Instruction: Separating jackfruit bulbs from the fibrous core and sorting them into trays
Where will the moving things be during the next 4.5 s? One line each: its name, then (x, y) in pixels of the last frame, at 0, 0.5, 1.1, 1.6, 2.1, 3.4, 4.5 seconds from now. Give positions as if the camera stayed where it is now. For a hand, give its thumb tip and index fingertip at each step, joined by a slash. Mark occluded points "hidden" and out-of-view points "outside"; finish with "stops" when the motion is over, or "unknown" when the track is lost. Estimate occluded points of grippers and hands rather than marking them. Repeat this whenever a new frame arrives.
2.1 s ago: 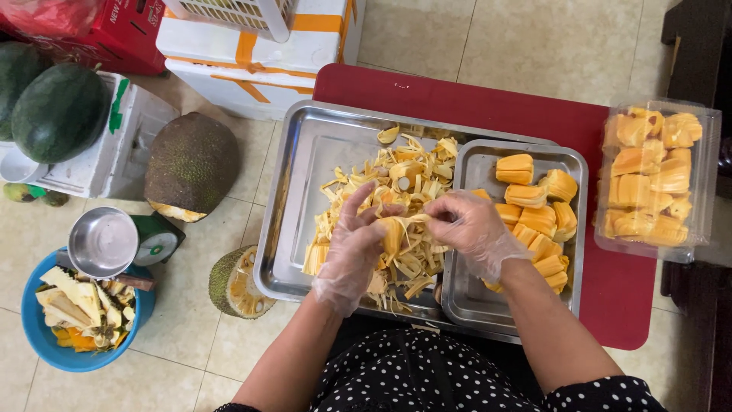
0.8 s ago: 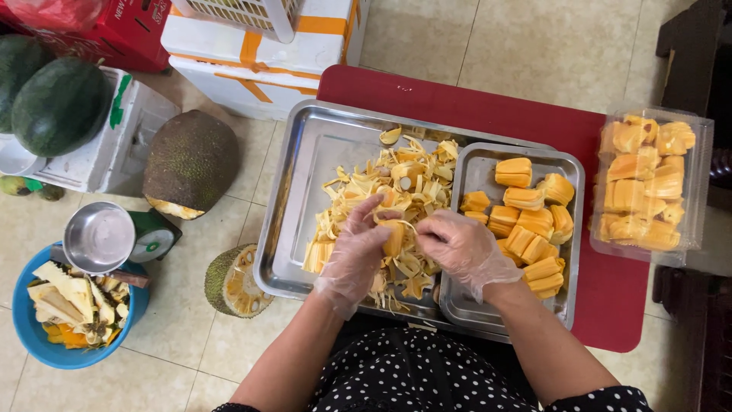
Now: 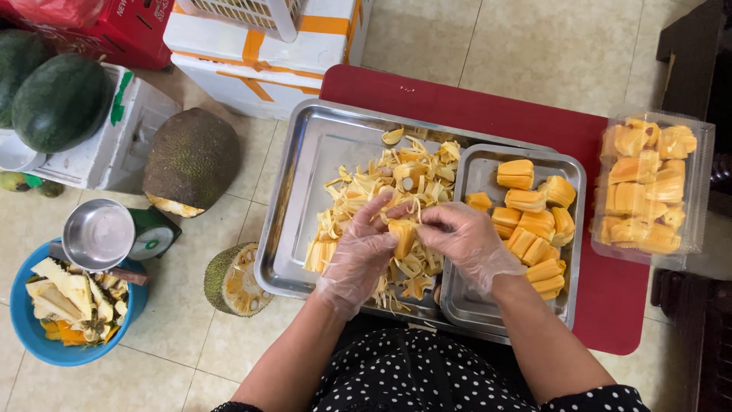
left hand: (399, 237)/(391, 195) (405, 245)/(394, 201) (397, 230)/(403, 217) (394, 228)/(410, 216) (381, 216)/(395, 202) (394, 243)/(412, 229) (341, 219)/(326, 197)
right hand: (414, 231)/(419, 224) (414, 233)/(421, 231) (430, 230)/(424, 222) (429, 208)/(428, 211) (432, 201)/(448, 225) (406, 259)/(416, 243) (454, 241)/(447, 211)

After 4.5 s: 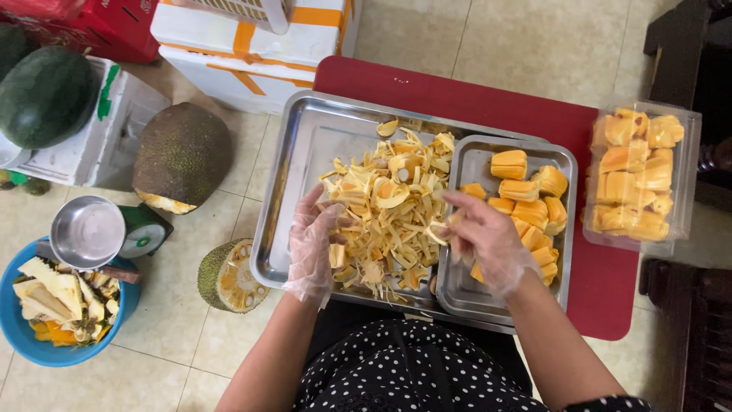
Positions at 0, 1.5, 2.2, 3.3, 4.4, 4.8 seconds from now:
jackfruit bulb with pale fibres: (389, 195) (389, 195) hidden (392, 215) (415, 215) (414, 220)
left hand: (339, 206)/(323, 186) (340, 272)/(346, 225) (372, 212)/(381, 185) (377, 222)/(393, 195) (422, 237)/(407, 186) (433, 256)/(422, 204)
right hand: (451, 227)/(444, 198) (405, 248)/(390, 216) (422, 234)/(415, 214) (421, 228)/(415, 221) (436, 220)/(432, 204) (439, 225)/(433, 215)

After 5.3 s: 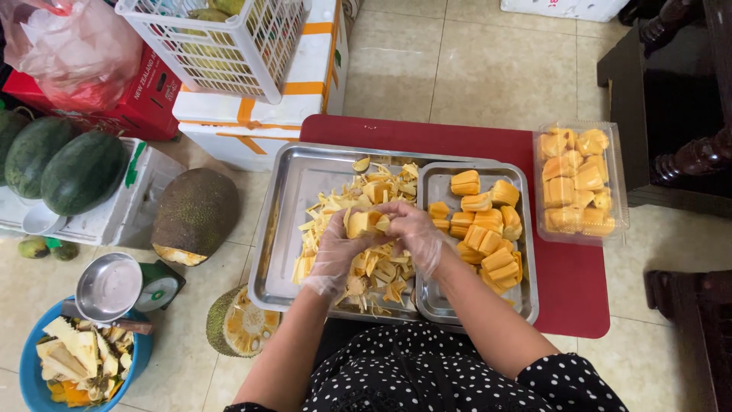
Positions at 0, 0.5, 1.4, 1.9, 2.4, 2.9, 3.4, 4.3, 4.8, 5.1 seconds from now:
jackfruit bulb with pale fibres: (364, 224) (356, 219) (349, 209) (349, 209) (352, 210) (354, 212) (360, 210) (337, 212) (349, 213) (350, 214)
left hand: (385, 240)/(368, 205) (379, 232)/(360, 202) (358, 221)/(339, 196) (368, 222)/(346, 192) (365, 228)/(351, 190) (368, 230)/(355, 196) (374, 221)/(354, 202) (336, 226)/(335, 191) (349, 229)/(348, 189) (363, 231)/(354, 190)
right hand: (386, 232)/(376, 210) (372, 234)/(368, 218) (375, 213)/(373, 215) (364, 214)/(371, 217) (370, 218)/(376, 219) (371, 214)/(375, 218) (382, 204)/(386, 209) (384, 214)/(363, 198) (366, 212)/(372, 216) (358, 219)/(366, 218)

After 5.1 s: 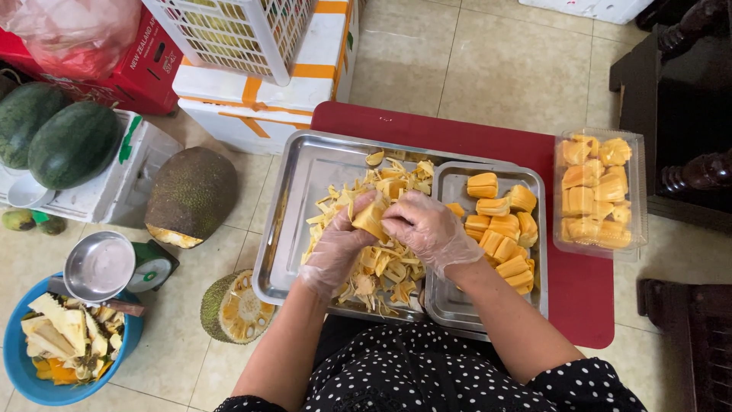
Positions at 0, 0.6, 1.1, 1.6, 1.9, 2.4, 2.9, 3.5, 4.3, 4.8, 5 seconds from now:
jackfruit bulb with pale fibres: (371, 216) (379, 218) (371, 220) (376, 217) (377, 217) (378, 222) (384, 217) (390, 215) (373, 212) stops
left hand: (384, 236)/(376, 191) (391, 238)/(391, 198) (374, 230)/(367, 195) (367, 237)/(374, 191) (391, 226)/(376, 195) (389, 237)/(368, 190) (396, 231)/(370, 180) (397, 232)/(390, 174) (369, 210)/(373, 177) (360, 199)/(371, 180) (360, 201)/(373, 186)
right hand: (379, 223)/(387, 221) (387, 218)/(395, 222) (429, 203)/(435, 199) (402, 216)/(397, 209) (403, 210)/(409, 220) (401, 224)/(401, 217) (397, 223)/(402, 216) (405, 219)/(412, 223) (412, 219)/(410, 212) (407, 209)/(408, 209) (381, 214)/(385, 215)

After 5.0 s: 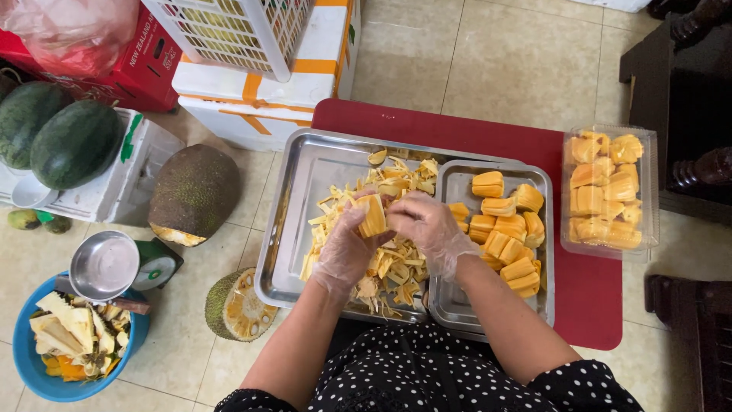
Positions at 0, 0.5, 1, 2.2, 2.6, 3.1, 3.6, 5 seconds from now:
left hand: (361, 205)/(375, 188) (363, 203)/(371, 189) (369, 204)/(371, 192) (385, 205)/(380, 194) (363, 199)/(373, 194) (383, 199)/(376, 192) (398, 212)/(383, 193) (400, 239)/(389, 189)
right hand: (383, 218)/(388, 219) (392, 224)/(394, 215) (397, 217)/(396, 219) (414, 221)/(409, 219) (414, 238)/(408, 221) (395, 222)/(397, 226) (420, 218)/(417, 224) (396, 212)/(403, 219)

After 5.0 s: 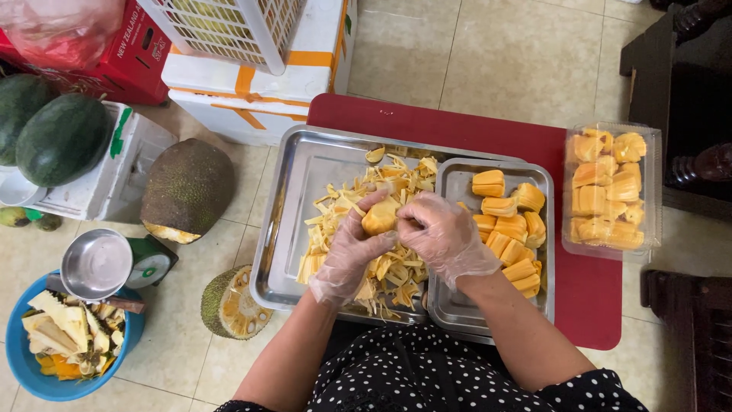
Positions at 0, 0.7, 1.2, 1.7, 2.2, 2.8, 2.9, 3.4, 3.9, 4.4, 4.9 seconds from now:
jackfruit bulb with pale fibres: (381, 216) (380, 216) (359, 206) (370, 207) (371, 209) (375, 212) (375, 211) (378, 214) (387, 230) (373, 214) (380, 216)
left hand: (398, 243)/(387, 190) (395, 233)/(378, 191) (363, 207)/(359, 177) (364, 204)/(368, 181) (368, 206)/(368, 183) (385, 200)/(383, 186) (379, 201)/(381, 186) (385, 201)/(380, 190) (397, 221)/(398, 199) (387, 231)/(377, 197) (397, 238)/(387, 201)
right hand: (394, 214)/(401, 222) (392, 218)/(398, 217) (420, 212)/(420, 212) (387, 216)/(395, 216) (386, 217)/(397, 215) (400, 210)/(417, 222) (396, 212)/(409, 221) (395, 231)/(411, 234) (414, 197)/(433, 208) (399, 207)/(403, 205) (398, 212)/(404, 216)

